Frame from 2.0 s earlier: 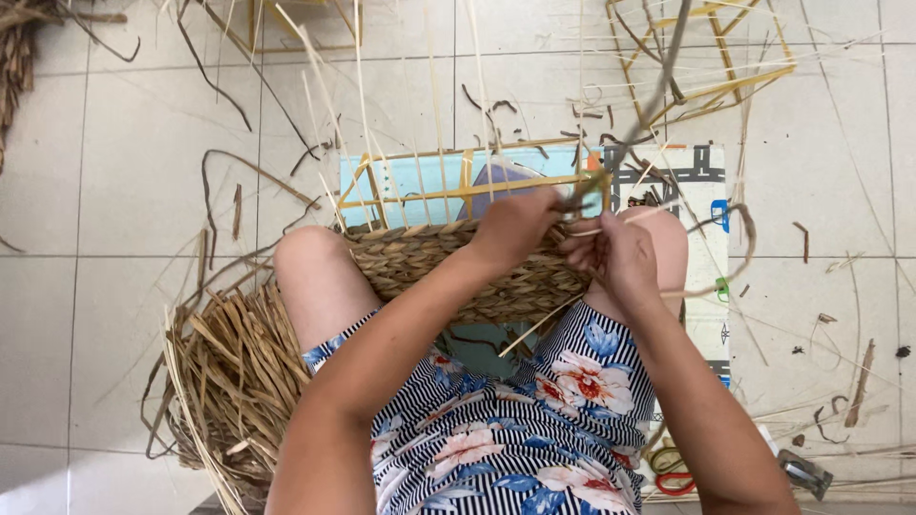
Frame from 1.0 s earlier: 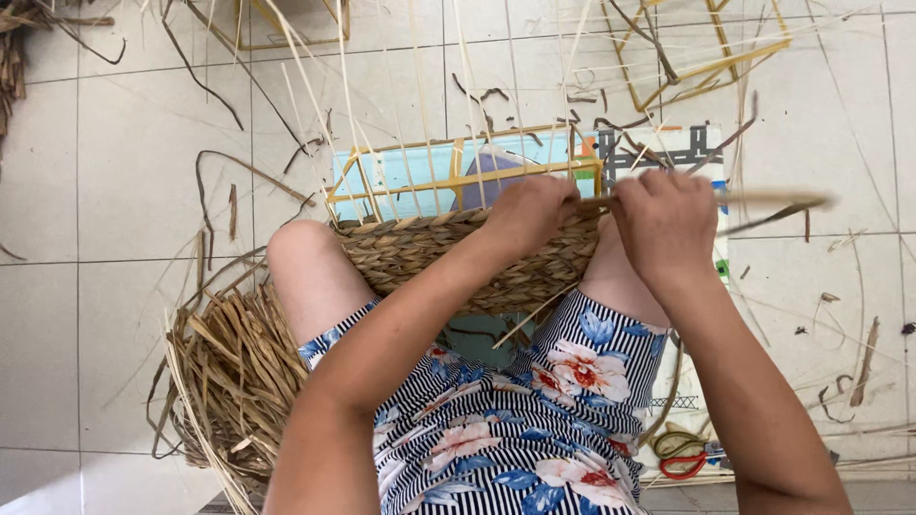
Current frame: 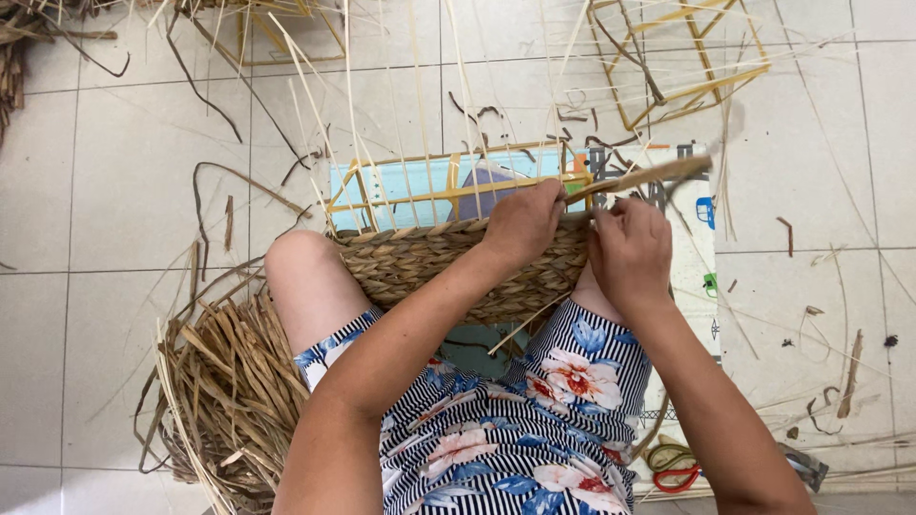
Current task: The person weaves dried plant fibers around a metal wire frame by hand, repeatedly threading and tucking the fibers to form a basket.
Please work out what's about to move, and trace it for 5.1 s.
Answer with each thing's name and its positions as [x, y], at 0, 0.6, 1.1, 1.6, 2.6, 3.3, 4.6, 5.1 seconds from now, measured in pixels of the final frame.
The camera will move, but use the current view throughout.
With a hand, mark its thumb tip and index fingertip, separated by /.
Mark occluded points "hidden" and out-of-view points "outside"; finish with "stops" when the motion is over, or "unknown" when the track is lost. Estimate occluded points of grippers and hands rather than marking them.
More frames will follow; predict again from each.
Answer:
bundle of thin pale sticks: [185, 429] [185, 429] [185, 429] [185, 429] [185, 429] [185, 429] [185, 429] [184, 400]
tan dried fiber strand: [644, 176] [677, 198] [620, 217] [715, 256] [693, 223] [594, 249] hidden hidden
dark brown dried fiber strand: [608, 200] [600, 263] [632, 298] [582, 250] [649, 179] [657, 180] hidden hidden
left hand: [562, 205]/[557, 200] [552, 224]/[562, 213] [568, 222]/[567, 217] [571, 206]/[571, 198] [573, 211]/[581, 201] [575, 206]/[567, 201] [139, 349]/[130, 345] [211, 409]/[209, 402]
right hand: [594, 231]/[594, 209] [568, 205]/[562, 202] [644, 233]/[644, 212] [611, 254]/[618, 244] [603, 213]/[605, 203] [595, 206]/[589, 194] [639, 175]/[640, 174] unknown

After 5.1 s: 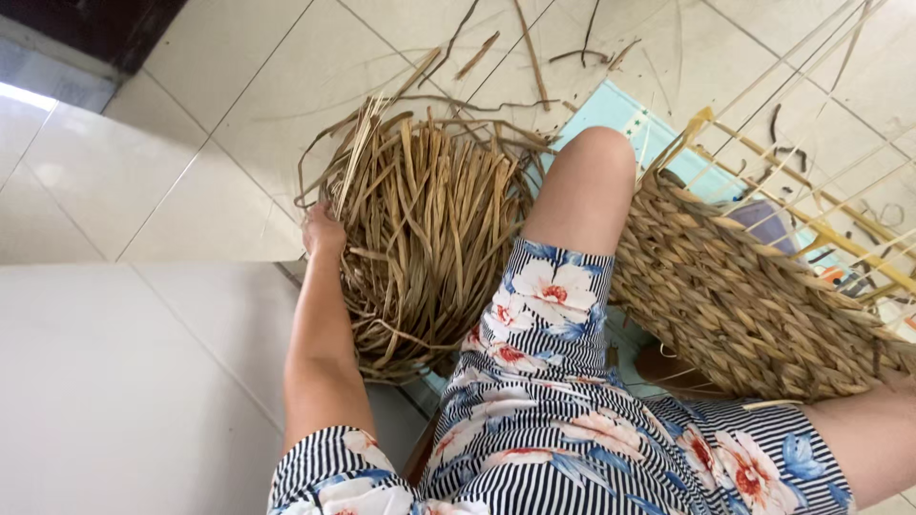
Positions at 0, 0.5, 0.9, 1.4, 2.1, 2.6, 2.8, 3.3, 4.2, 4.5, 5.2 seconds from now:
woven basket on yellow wire frame: [759, 286] [759, 286] [759, 286] [759, 286] [759, 286] [759, 286] [759, 286] [759, 286] [662, 251] stops
bundle of thin pale sticks: [343, 193] [361, 186] [454, 232] [462, 247] [362, 235] [362, 205] stops
single thin pale stick: hidden hidden hidden [561, 207] [662, 179] [743, 216] [860, 248] outside outside outside outside
left hand: [328, 212]/[328, 204] [357, 219]/[359, 220] [417, 259]/[425, 246] [427, 265]/[432, 254] [348, 264]/[351, 260] [553, 253]/[552, 231] [655, 273]/[656, 260] outside [905, 287]/[874, 279] [880, 293]/[873, 286] [846, 292]/[860, 284]

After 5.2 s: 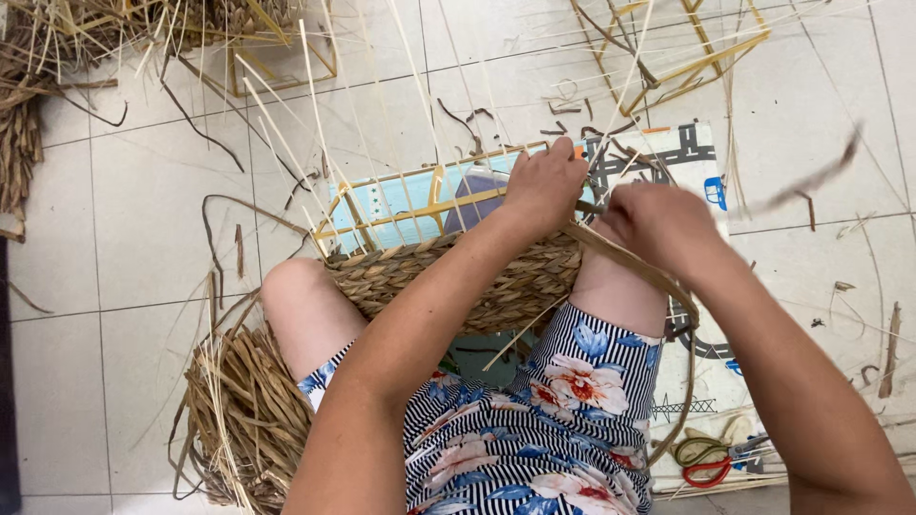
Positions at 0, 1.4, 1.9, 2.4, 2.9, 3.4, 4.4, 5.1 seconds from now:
tan dried fiber strand: [644, 272] [750, 232] [615, 125] [442, 330] [506, 291] [564, 341] [565, 340] [613, 291]
dark brown dried fiber strand: [787, 193] [614, 178] hidden hidden hidden hidden [521, 254] [506, 213]
left hand: [569, 197]/[572, 184] [553, 211]/[563, 203] [562, 198]/[561, 191] [542, 197]/[541, 198] [552, 203]/[551, 197] [551, 230]/[550, 216] [498, 293]/[497, 249] [555, 251]/[556, 236]
right hand: [606, 217]/[626, 218] [605, 198]/[615, 195] [579, 165]/[586, 167] [568, 174]/[577, 154] [561, 174]/[569, 150] [554, 182]/[568, 156] [568, 238]/[561, 223] [550, 217]/[551, 208]

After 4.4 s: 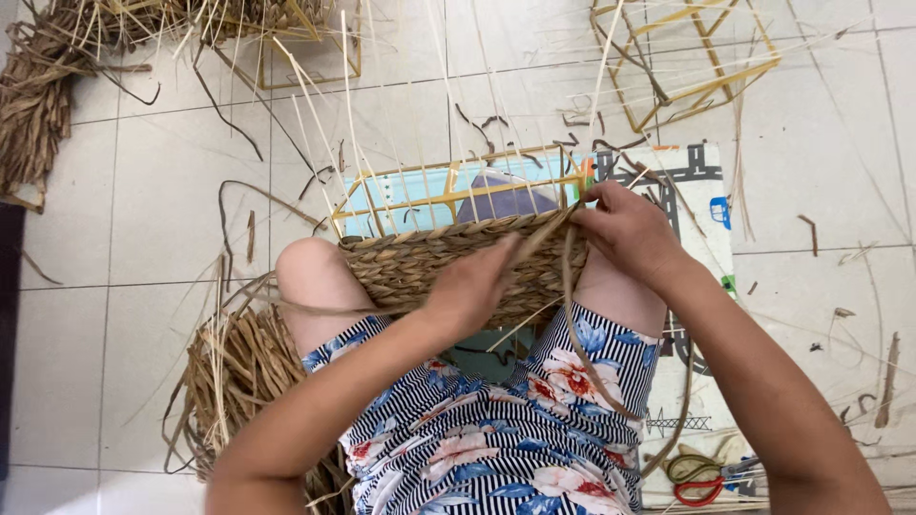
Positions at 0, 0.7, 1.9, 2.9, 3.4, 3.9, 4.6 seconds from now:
tan dried fiber strand: [572, 329] [611, 278] [430, 175] [383, 235] [386, 238] [431, 261] [487, 291]
dark brown dried fiber strand: [537, 240] [526, 201] [432, 212] [524, 238] [533, 235] [509, 208] [477, 170]
left hand: [511, 279]/[513, 237] [569, 240]/[572, 225] [514, 242]/[524, 228] [512, 219]/[513, 186] [503, 224]/[507, 214] [506, 212]/[499, 205] [465, 367]/[486, 338]
right hand: [582, 231]/[577, 215] [566, 211]/[567, 203] [551, 202]/[559, 197] [545, 222]/[538, 210] [544, 200]/[551, 197] [535, 196]/[548, 188] [535, 204]/[542, 199]

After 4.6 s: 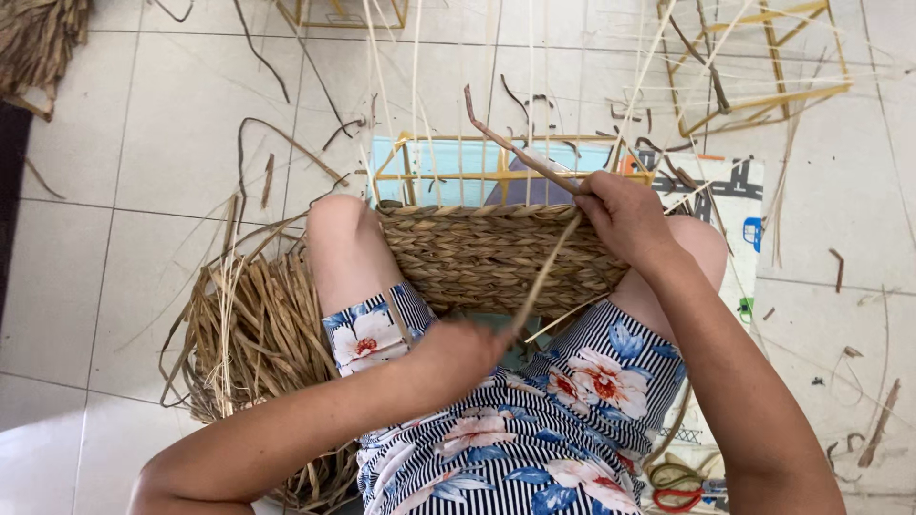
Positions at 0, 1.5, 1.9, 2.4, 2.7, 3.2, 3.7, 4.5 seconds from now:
woven basket on yellow wire frame: [504, 236] [538, 226] [539, 224] [542, 219] [523, 222] [523, 222] [523, 222] [532, 226]
tan dried fiber strand: [537, 286] [450, 340] [446, 339] [442, 333] [365, 320] [365, 320] [365, 320] [495, 283]
dark brown dried fiber strand: [522, 154] [583, 200] [583, 201] [587, 195] [557, 205] hidden hidden hidden
long dried fiber strand: hidden hidden hidden [323, 289] [300, 244] [379, 296] [506, 104] [420, 223]
left hand: [479, 354]/[504, 328] [418, 202]/[423, 200] [327, 302]/[332, 298] [335, 288]/[329, 292] [316, 266]/[315, 269] [371, 316]/[362, 309] [301, 308]/[276, 300] [556, 208]/[556, 204]
right hand: [579, 199]/[586, 195] [635, 173]/[633, 175] [647, 185]/[651, 182] [662, 184]/[662, 181] [603, 191]/[602, 191] [401, 273]/[394, 258] [670, 108]/[666, 98] [620, 187]/[621, 177]

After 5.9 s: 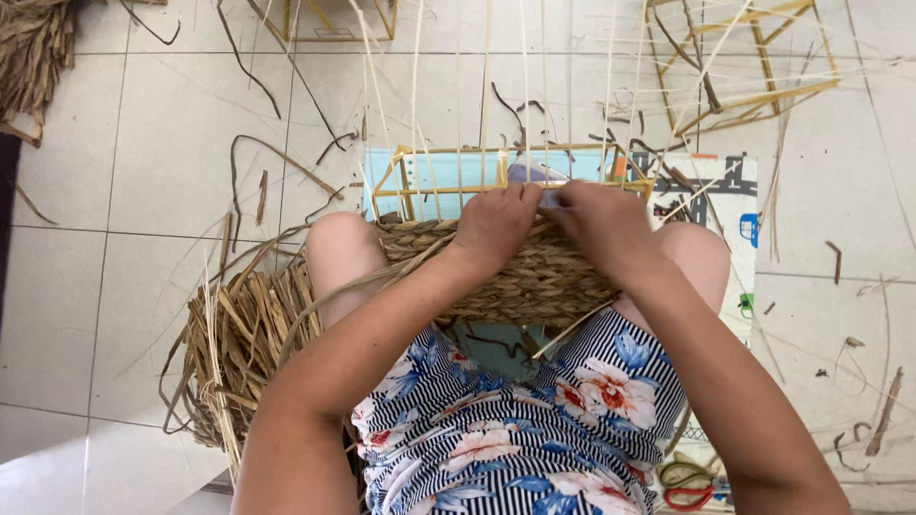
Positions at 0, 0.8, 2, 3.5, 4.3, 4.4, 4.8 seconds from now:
tan dried fiber strand: [386, 275] [449, 297] [347, 264] [498, 252] [469, 205] [448, 213] [494, 287]
long dried fiber strand: [358, 283] [391, 304] [357, 239] [323, 214] [376, 195] [357, 196] [340, 170]
left hand: [524, 206]/[525, 197] [537, 233]/[558, 239] [491, 222]/[495, 213] [486, 213]/[493, 204] [477, 233]/[482, 219] [438, 227]/[444, 211] [480, 302]/[484, 295]
right hand: [557, 205]/[568, 201] [555, 208]/[563, 197] [546, 200]/[549, 195] [534, 199]/[532, 190] [510, 208]/[517, 201] [511, 206]/[520, 202] [517, 198]/[524, 197]

